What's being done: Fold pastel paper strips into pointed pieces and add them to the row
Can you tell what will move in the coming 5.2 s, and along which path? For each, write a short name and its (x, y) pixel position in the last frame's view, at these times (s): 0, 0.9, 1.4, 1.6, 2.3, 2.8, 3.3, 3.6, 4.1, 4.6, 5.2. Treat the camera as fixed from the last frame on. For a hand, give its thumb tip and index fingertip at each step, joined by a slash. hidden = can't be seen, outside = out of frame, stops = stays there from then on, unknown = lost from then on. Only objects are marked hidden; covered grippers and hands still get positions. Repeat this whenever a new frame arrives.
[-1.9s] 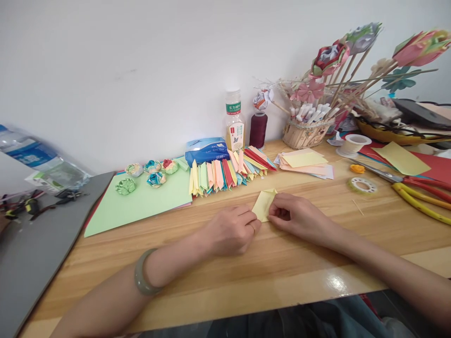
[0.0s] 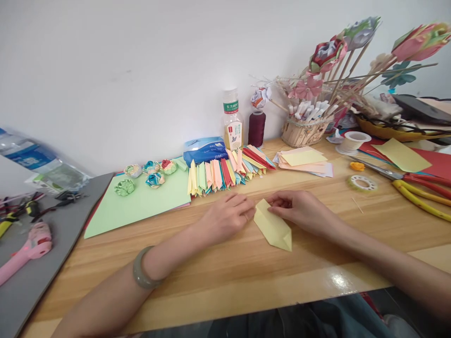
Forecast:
yellow paper piece: (273, 226) (265, 220) (264, 221) (264, 222) (264, 222) (266, 216) (260, 209) (259, 211) (257, 208) stops
left hand: (255, 213)/(254, 212) (246, 208)/(253, 209) (247, 209)/(255, 207) (245, 209)/(254, 207) (244, 207)/(253, 208) (238, 208)/(250, 208) (249, 216)/(243, 215) (247, 218)/(243, 214) (249, 218)/(244, 216) (249, 214)/(248, 220) (248, 213)/(247, 221)
right hand: (269, 207)/(265, 209) (262, 199)/(258, 204) (260, 203)/(258, 207) (260, 203)/(258, 208) (262, 204)/(253, 202) (284, 203)/(281, 212) (280, 207)/(275, 210) (277, 220)/(271, 215) (275, 213)/(273, 217) (275, 208)/(271, 209) (273, 206)/(273, 205)

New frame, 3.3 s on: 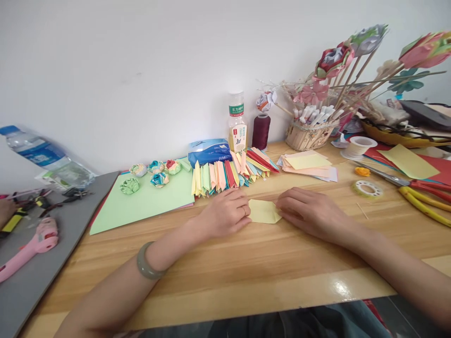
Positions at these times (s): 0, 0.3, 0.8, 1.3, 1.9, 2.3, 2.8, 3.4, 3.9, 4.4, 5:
yellow paper piece: (264, 211) (262, 213) (260, 210) (261, 208) (261, 209) (261, 210) (262, 209) (262, 209) (260, 208) (259, 223) (260, 212)
left hand: (252, 218)/(246, 217) (250, 219)/(246, 216) (251, 220)/(247, 218) (252, 216)/(251, 222) (251, 215)/(250, 223) (250, 215)/(249, 223) (249, 215)/(249, 217) (252, 222)/(254, 225) (241, 220)/(242, 223) (255, 224)/(258, 212) (246, 211)/(250, 210)
right hand: (283, 209)/(278, 213) (280, 222)/(274, 218) (279, 215)/(276, 220) (278, 211)/(275, 212) (276, 208)/(276, 208) (277, 209)/(277, 209) (279, 209)/(278, 213) (287, 214)/(276, 221) (289, 216)/(280, 224) (279, 215)/(261, 214) (279, 212)/(268, 210)

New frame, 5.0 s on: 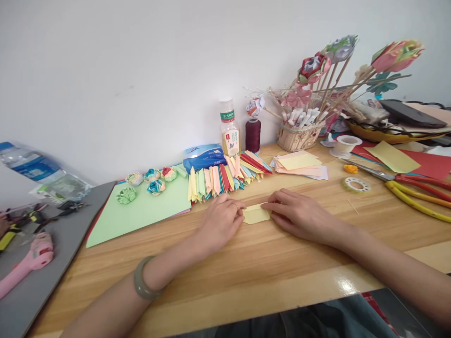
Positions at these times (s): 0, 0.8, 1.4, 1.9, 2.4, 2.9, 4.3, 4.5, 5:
left hand: (242, 214)/(246, 212) (246, 222)/(244, 220) (244, 213)/(245, 219) (242, 213)/(243, 218) (242, 213)/(241, 217) (244, 218)/(250, 215) (240, 231)/(242, 237) (251, 226)/(246, 228) (249, 217)/(249, 221)
right hand: (274, 213)/(263, 211) (273, 213)/(271, 217) (267, 207)/(270, 215) (269, 208)/(270, 213) (269, 208)/(271, 213) (270, 217)/(260, 213) (271, 218)/(264, 224) (270, 217)/(267, 222) (262, 208)/(262, 213)

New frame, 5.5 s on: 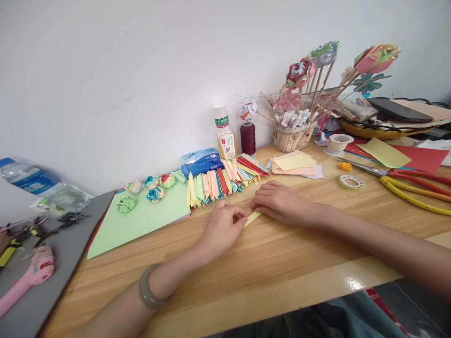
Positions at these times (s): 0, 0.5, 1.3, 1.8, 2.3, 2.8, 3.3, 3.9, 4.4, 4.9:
yellow paper piece: (252, 218) (253, 217) (256, 214) (261, 211) (244, 207) (243, 210) (247, 213) (255, 222) (255, 216) (253, 211)
left hand: (243, 217)/(247, 220) (244, 215)/(246, 219) (243, 217)/(253, 215) (250, 223)/(254, 215) (249, 209)/(247, 205) (247, 200)/(252, 213) (234, 195)/(245, 206) (252, 223)/(249, 228) (244, 218)/(244, 223) (238, 211)/(235, 213)
right hand: (256, 206)/(253, 211) (257, 207)/(256, 208) (264, 203)/(264, 206) (271, 206)/(267, 211) (248, 211)/(253, 219) (243, 215)/(252, 229) (251, 219)/(265, 233) (254, 228)/(275, 236) (264, 218)/(276, 230) (267, 212)/(276, 222)

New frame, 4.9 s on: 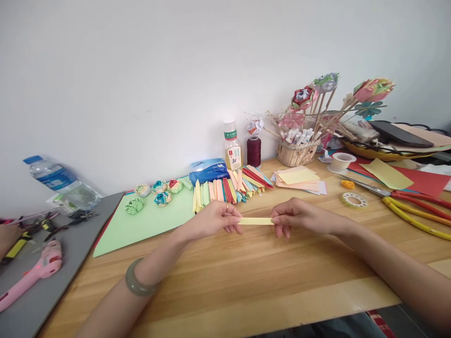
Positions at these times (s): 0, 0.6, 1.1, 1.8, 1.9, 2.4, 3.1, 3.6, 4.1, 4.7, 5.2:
yellow paper piece: (256, 222) (235, 179) (233, 185) stops
yellow paper piece: (298, 176) (298, 176) (291, 174) (269, 213) (261, 234) (264, 223) (264, 222) (265, 220) (263, 221) (266, 223) (261, 226)
left hand: (243, 220)/(239, 222) (224, 184)/(217, 189) (225, 187)/(221, 193) (258, 227)/(255, 217) (264, 239)/(260, 233) (254, 238)/(254, 245) (245, 232)/(248, 231) (244, 231)/(249, 234) (243, 229)/(247, 229) (246, 232)/(269, 232) (241, 233)/(257, 235)
right hand: (271, 223)/(278, 234) (235, 189)/(245, 204) (299, 185)/(290, 184) (282, 216)/(277, 219) (273, 234)/(269, 238) (282, 224)/(282, 231) (281, 222)/(282, 219) (282, 222)/(285, 221) (278, 218)/(284, 219) (283, 214)/(279, 216) (288, 232)/(275, 232)

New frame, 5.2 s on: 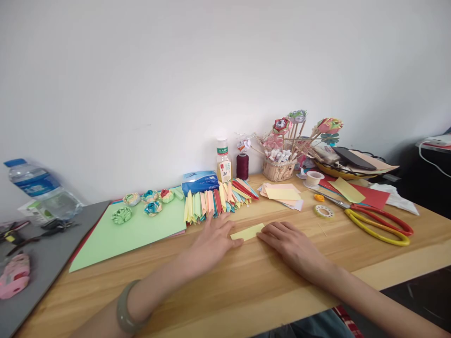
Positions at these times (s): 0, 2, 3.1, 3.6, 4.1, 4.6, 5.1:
yellow paper piece: (247, 233) (252, 223) (255, 229) (250, 231) stops
left hand: (230, 241)/(244, 243) (222, 239)/(227, 246) (240, 251)/(241, 254) (240, 250)/(241, 253) (238, 245)/(241, 249) (238, 246)/(241, 249) (239, 250)/(241, 247)
right hand: (271, 239)/(260, 239) (266, 228)/(267, 229) (252, 245)/(249, 250) (254, 239)/(253, 245) stops

